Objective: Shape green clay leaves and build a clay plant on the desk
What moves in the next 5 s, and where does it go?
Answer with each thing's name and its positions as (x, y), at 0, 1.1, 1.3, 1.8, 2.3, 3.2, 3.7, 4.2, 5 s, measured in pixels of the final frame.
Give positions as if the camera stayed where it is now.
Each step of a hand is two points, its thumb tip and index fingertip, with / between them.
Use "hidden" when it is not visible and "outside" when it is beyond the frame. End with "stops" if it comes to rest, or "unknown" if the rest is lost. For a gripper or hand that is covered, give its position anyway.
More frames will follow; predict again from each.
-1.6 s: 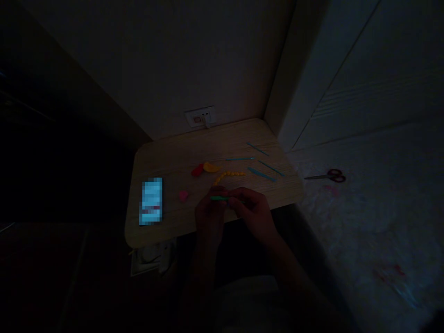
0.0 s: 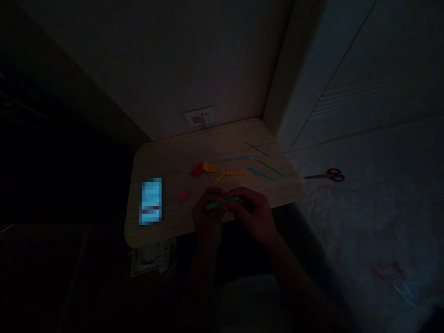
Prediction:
left hand: (228, 207)/(222, 202) (231, 202)/(226, 195) (230, 201)/(226, 198) (223, 200)/(224, 196) (223, 202)/(223, 195) (226, 200)/(223, 195) (224, 196)/(221, 193) (219, 195)/(216, 195) (238, 223)/(247, 222)
right hand: (226, 205)/(223, 200) (228, 195)/(229, 205) (228, 199)/(228, 200) (225, 202)/(225, 199) (226, 200)/(227, 203) (226, 201)/(225, 199) (225, 201)/(223, 200) (226, 205)/(224, 204) (250, 195)/(252, 199)

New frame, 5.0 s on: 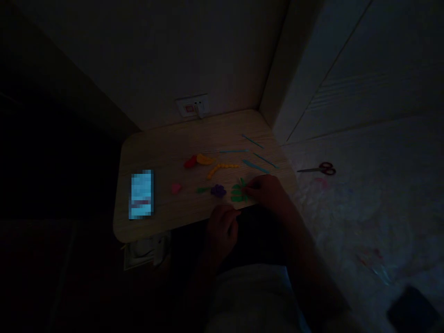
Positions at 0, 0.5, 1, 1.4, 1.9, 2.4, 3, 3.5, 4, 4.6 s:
green clay leaf: (243, 185) (244, 186) (244, 187) (245, 187) (244, 180) (245, 178) (244, 181) (231, 177) (224, 172) (227, 173)
left hand: (232, 216)/(240, 215) (230, 215)/(240, 215) (240, 185)/(242, 183) (242, 186)/(241, 184) (240, 184)/(241, 178) (251, 183)/(243, 179) (252, 185)/(241, 182) (238, 182)/(225, 181) (227, 180)/(219, 173) (234, 185)/(219, 177)
right hand: (244, 189)/(246, 192) (240, 188)/(248, 193) (252, 184)/(248, 179) (251, 184)/(247, 184) (249, 180)/(245, 179) (247, 179)/(246, 177) (245, 181)/(246, 171) (231, 182)/(233, 169) (226, 173)/(228, 171) (225, 171)/(228, 175)

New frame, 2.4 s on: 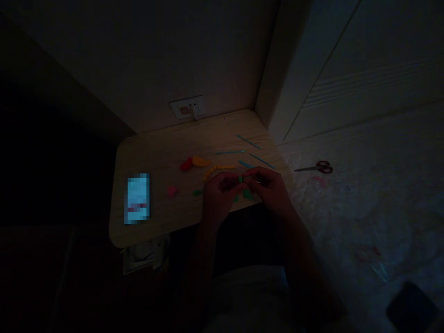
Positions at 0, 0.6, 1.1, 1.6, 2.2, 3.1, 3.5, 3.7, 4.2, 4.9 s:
green clay leaf: (241, 179) (240, 182) (227, 179) (220, 174) (223, 175) (221, 175) (223, 175) (225, 176) (224, 176) (222, 172)
left hand: (247, 184)/(240, 181) (249, 187)/(237, 184) (234, 184)/(221, 183) (223, 182)/(215, 175) (230, 187)/(215, 179) (222, 181)/(216, 179) (228, 185)/(218, 179) (227, 184)/(218, 178) (224, 182)/(215, 186) (221, 181)/(213, 180)
right hand: (243, 181)/(243, 178) (241, 183)/(242, 172) (227, 184)/(229, 171) (221, 175)/(223, 173) (221, 173)/(224, 177) (219, 177)/(223, 183) (223, 174)/(225, 180) (227, 171)/(226, 175) (235, 170)/(234, 175) (248, 187)/(243, 189)

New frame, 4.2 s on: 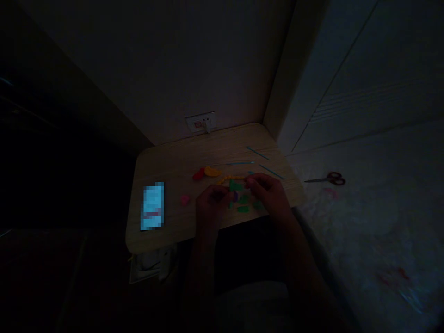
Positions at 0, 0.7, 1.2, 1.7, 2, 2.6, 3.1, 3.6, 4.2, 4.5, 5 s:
green clay leaf: (253, 199) (250, 191) (248, 186) (239, 186) (239, 187) hidden hidden hidden hidden hidden hidden
left hand: (237, 192)/(227, 195) (233, 191)/(225, 189) (236, 190)/(226, 184) (239, 190)/(228, 187) (237, 190)/(228, 188) (238, 191)/(230, 189) (239, 190)/(229, 188) (239, 190)/(227, 188) (239, 191)/(226, 188) (237, 189)/(226, 186) (231, 188)/(223, 189)
right hand: (246, 180)/(246, 184) (258, 197)/(254, 198) (249, 187)/(248, 186) (242, 187)/(244, 185) (239, 187)/(248, 176) (237, 188)/(244, 177) (236, 187)/(246, 175) (235, 188)/(246, 176) (239, 187)/(245, 175) (242, 183)/(245, 179) (261, 200)/(259, 199)

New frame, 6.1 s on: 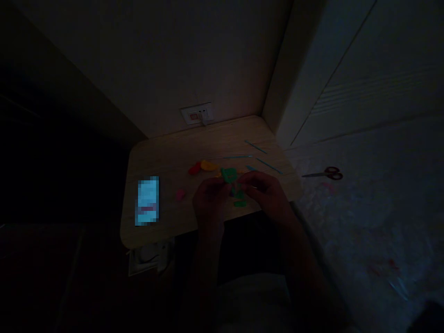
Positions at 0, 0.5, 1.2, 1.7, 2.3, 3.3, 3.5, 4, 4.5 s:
green clay plant stem: (229, 179) (235, 181) (234, 180) (232, 179) (232, 179) (231, 179) (231, 179) (229, 179) (242, 183)
left hand: (233, 183)/(222, 183) (239, 186)/(227, 184) (237, 185)/(225, 183) (236, 184)/(221, 185) (237, 186)/(220, 186) (234, 184)/(220, 183) (235, 184)/(221, 184) (232, 182)/(219, 182) (248, 189)/(233, 180)
right hand: (238, 187)/(240, 184) (238, 188)/(243, 175) (233, 184)/(243, 174) (234, 183)/(246, 174) (233, 187)/(245, 173) (242, 180)/(243, 182) (241, 180)/(243, 185) (264, 181)/(263, 182) (245, 195)/(250, 195)

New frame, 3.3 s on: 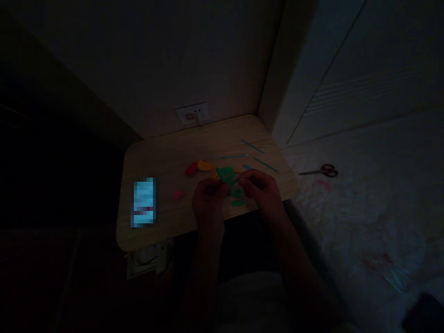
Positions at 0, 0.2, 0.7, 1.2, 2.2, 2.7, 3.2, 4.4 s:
green clay plant stem: (227, 179) (227, 179) (225, 179) (238, 183) (244, 187) (243, 183) (245, 184) (251, 185)
left hand: (231, 184)/(216, 184) (232, 184)/(217, 184) (228, 182)/(216, 183) (245, 189)/(229, 180) (243, 190)/(227, 185) (235, 184)/(230, 185) (236, 187)/(230, 183) (237, 189)/(236, 187)
right hand: (238, 180)/(239, 182) (238, 180)/(240, 185) (260, 180)/(260, 181) (242, 194)/(247, 194) (242, 193)/(247, 191) (240, 188)/(247, 190) (237, 189)/(243, 193) (237, 188)/(242, 187)

